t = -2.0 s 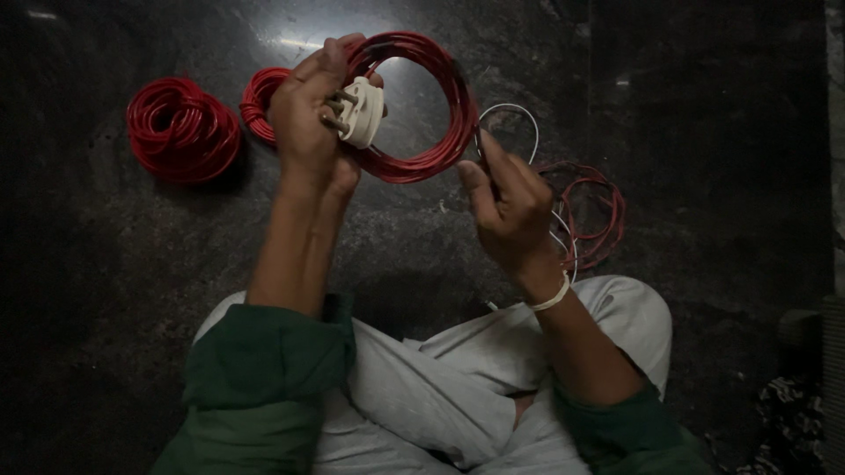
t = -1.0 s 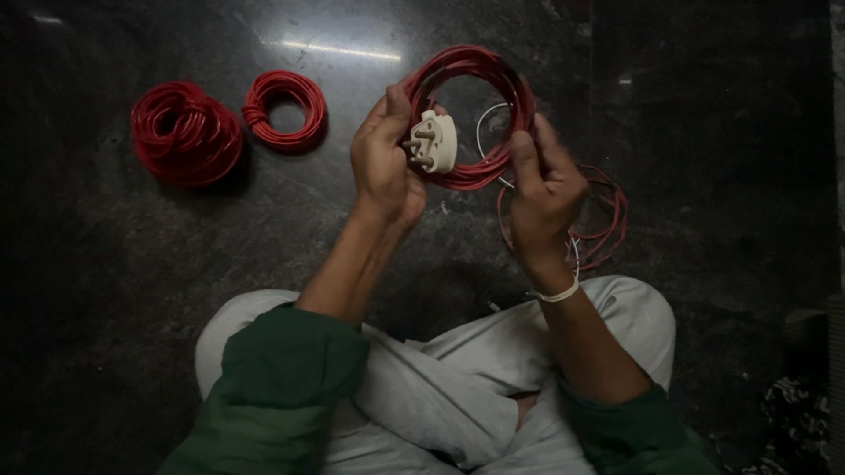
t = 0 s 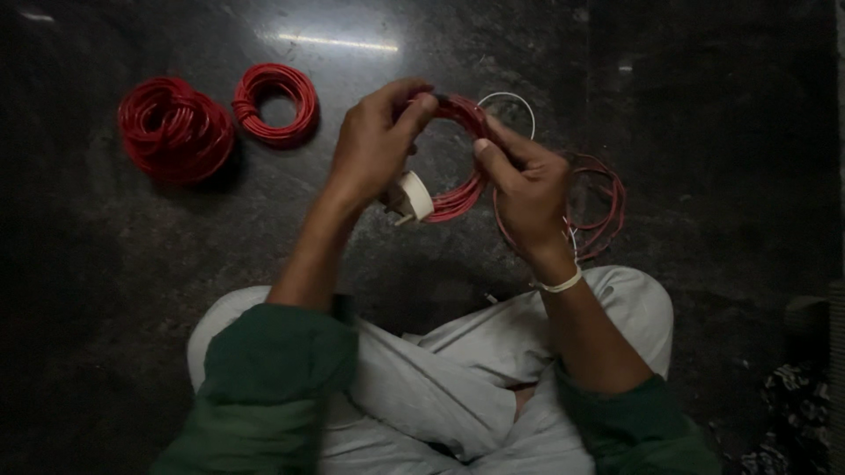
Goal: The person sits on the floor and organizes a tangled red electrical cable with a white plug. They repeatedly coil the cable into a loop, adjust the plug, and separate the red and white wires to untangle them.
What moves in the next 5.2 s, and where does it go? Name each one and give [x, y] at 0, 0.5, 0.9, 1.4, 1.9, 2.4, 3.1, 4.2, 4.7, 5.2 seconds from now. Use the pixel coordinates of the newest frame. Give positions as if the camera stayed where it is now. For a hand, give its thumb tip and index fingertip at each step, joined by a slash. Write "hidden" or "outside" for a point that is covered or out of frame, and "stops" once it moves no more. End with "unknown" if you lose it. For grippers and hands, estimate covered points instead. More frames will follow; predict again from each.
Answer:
red cable with white plug: [436, 156] [408, 151] [363, 119] [365, 119] [358, 111] [364, 110] [389, 134] [353, 113] [345, 100] [336, 81]
left hand: [428, 102]/[424, 82] [409, 94]/[419, 86] [349, 50]/[356, 43] [354, 49]/[363, 40] [314, 31]/[341, 38] [334, 36]/[352, 33] [375, 64]/[390, 63] [308, 31]/[336, 33] [293, 18]/[319, 17] [256, 7]/[290, 7]
right hand: [482, 141]/[487, 110] [476, 152]/[471, 124] [548, 131]/[535, 109] [520, 151]/[505, 130] [569, 163]/[562, 153] [507, 175]/[496, 161] [514, 146]/[499, 133] [547, 163]/[538, 142] [494, 201]/[473, 183] [506, 200]/[494, 185]

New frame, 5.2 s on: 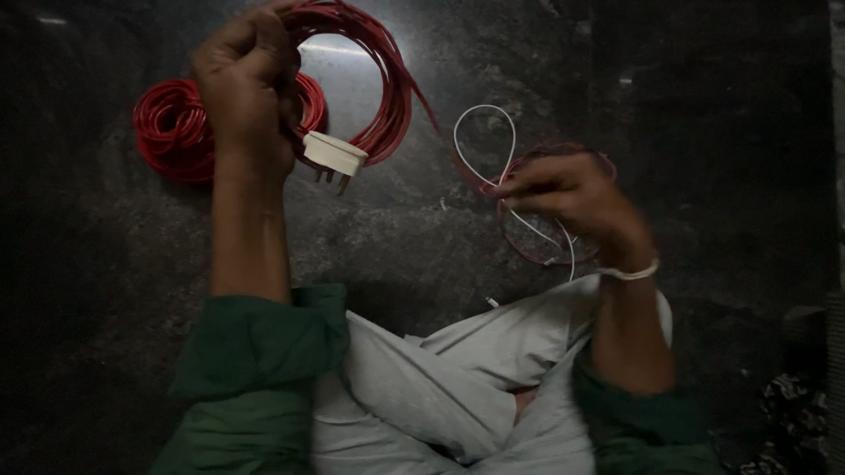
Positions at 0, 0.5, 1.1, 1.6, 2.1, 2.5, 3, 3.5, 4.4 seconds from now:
red cable with white plug: [345, 84] [342, 83] [398, 111] [413, 113] [415, 109] [430, 116] [438, 126] [424, 143] [389, 138]
left hand: [268, 12]/[301, 13] [269, 16]/[296, 16] [347, 37]/[375, 42] [356, 44]/[387, 48] [342, 43]/[378, 48] [363, 64]/[393, 63] [390, 66]/[408, 77] [399, 77]/[411, 65] [369, 68]/[384, 70]
right hand: [511, 202]/[500, 187] [529, 180]/[521, 152] [499, 146]/[487, 129] [476, 162]/[465, 126] [459, 167]/[465, 120] [479, 157]/[482, 117] [485, 153]/[483, 119] [478, 157]/[469, 121] [513, 148]/[501, 128]

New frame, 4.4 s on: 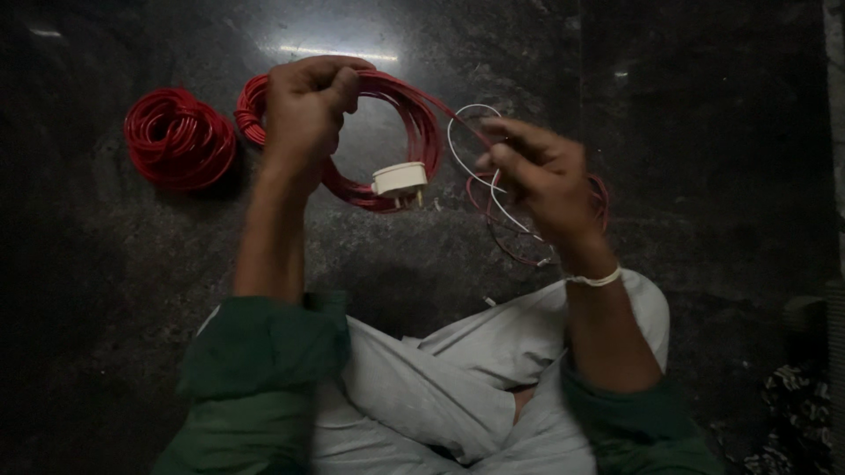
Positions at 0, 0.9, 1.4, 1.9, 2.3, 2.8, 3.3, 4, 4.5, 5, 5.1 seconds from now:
red cable with white plug: [375, 140] [375, 153] [360, 126] [362, 130] [349, 104] [331, 91] [326, 88] [331, 88] [375, 111] [376, 105] [381, 103]
left hand: [353, 71]/[368, 72] [359, 83]/[375, 91] [315, 47]/[335, 54] [323, 50]/[340, 59] [288, 27]/[309, 30] [256, 25]/[273, 42] [251, 22]/[270, 33] [258, 32]/[276, 36] [307, 46]/[333, 52] stops
right hand: [499, 147]/[486, 127] [532, 146]/[526, 139] [498, 180]/[485, 161] [453, 211]/[437, 198] [529, 146]/[524, 133] [519, 150]/[513, 135] [506, 163]/[497, 151] [528, 158]/[523, 155] [568, 173]/[562, 166] [568, 159]/[563, 145] [535, 180]/[524, 172]

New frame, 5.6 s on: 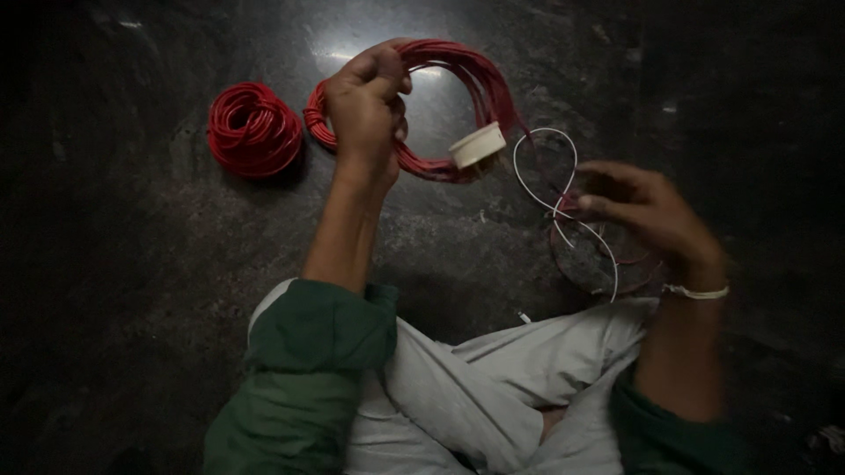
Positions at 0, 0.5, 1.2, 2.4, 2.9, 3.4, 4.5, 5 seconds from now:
red cable with white plug: [446, 111] [481, 148] [486, 152] [499, 162] [497, 169] [485, 192] stops
left hand: [392, 48]/[414, 48] [448, 75]/[464, 77] [448, 82]/[462, 88] [477, 107]/[481, 111] [479, 101]/[481, 136] [499, 133]/[495, 151] [486, 129]/[490, 137] [485, 125]/[488, 146]
right hand: [580, 199]/[571, 170] [545, 159]/[529, 142] [539, 164]/[534, 140] [553, 156]/[537, 147] [552, 156]/[536, 153] [535, 168]/[518, 163] [546, 168]/[529, 158] [539, 169]/[526, 152]

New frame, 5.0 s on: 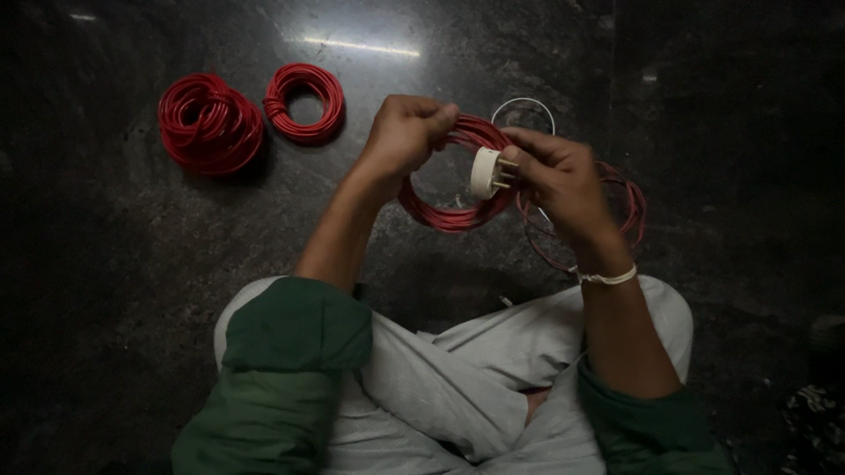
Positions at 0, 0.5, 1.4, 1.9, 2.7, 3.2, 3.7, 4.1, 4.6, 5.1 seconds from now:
red cable with white plug: [458, 172] [459, 173] [405, 149] [394, 134] [398, 115] [388, 98] [408, 109] [415, 105] [411, 103] [448, 139]
left hand: [454, 107]/[459, 129] [453, 108]/[456, 135] [413, 93]/[423, 97] [388, 74]/[403, 78] [383, 46]/[395, 56] [347, 26]/[368, 37] [375, 57]/[392, 49] [370, 54]/[389, 47] [361, 56]/[380, 41] [427, 86]/[433, 92]
right hand: [511, 150]/[498, 134] [513, 146]/[499, 131] [546, 164]/[531, 147] [553, 170]/[542, 150] [574, 166]/[566, 147] [581, 145]/[573, 129] [516, 192]/[504, 182] [565, 169]/[558, 160] [608, 142]/[604, 137] [526, 152]/[515, 119]

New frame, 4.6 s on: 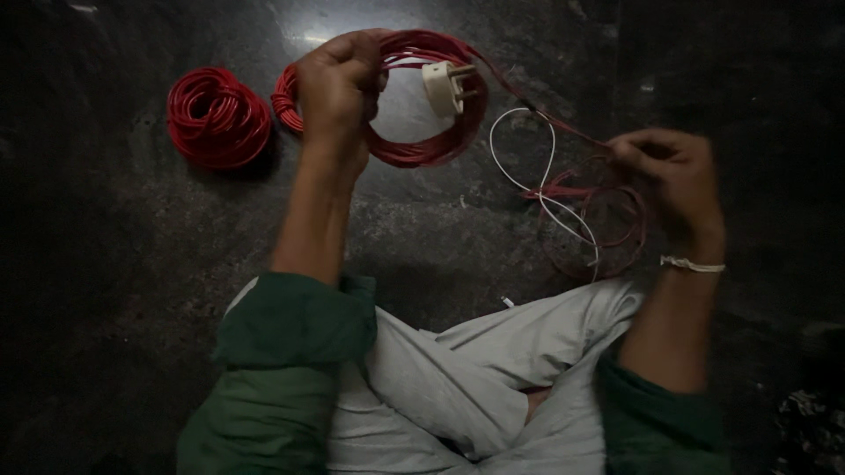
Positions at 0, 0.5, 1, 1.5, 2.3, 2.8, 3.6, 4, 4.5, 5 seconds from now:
red cable with white plug: [421, 100] [458, 136] [461, 139] [465, 134] [456, 178] [413, 115] [408, 109] [426, 120] stops
left hand: [374, 52]/[394, 37] [438, 83]/[443, 89] [429, 93]/[447, 81] [431, 69]/[446, 72] [464, 108]/[471, 127] [366, 62]/[374, 65] [362, 48]/[363, 75] [398, 53]/[389, 86] [391, 36]/[387, 83] [386, 44]/[381, 87]
right hand: [615, 143]/[611, 139] [535, 151]/[525, 118] [535, 144]/[523, 110] [518, 139]/[522, 96] [499, 156]/[487, 129] [587, 135]/[581, 120] [530, 173]/[520, 160] [618, 120]/[611, 108] [502, 165]/[482, 133] [510, 183]/[488, 168]

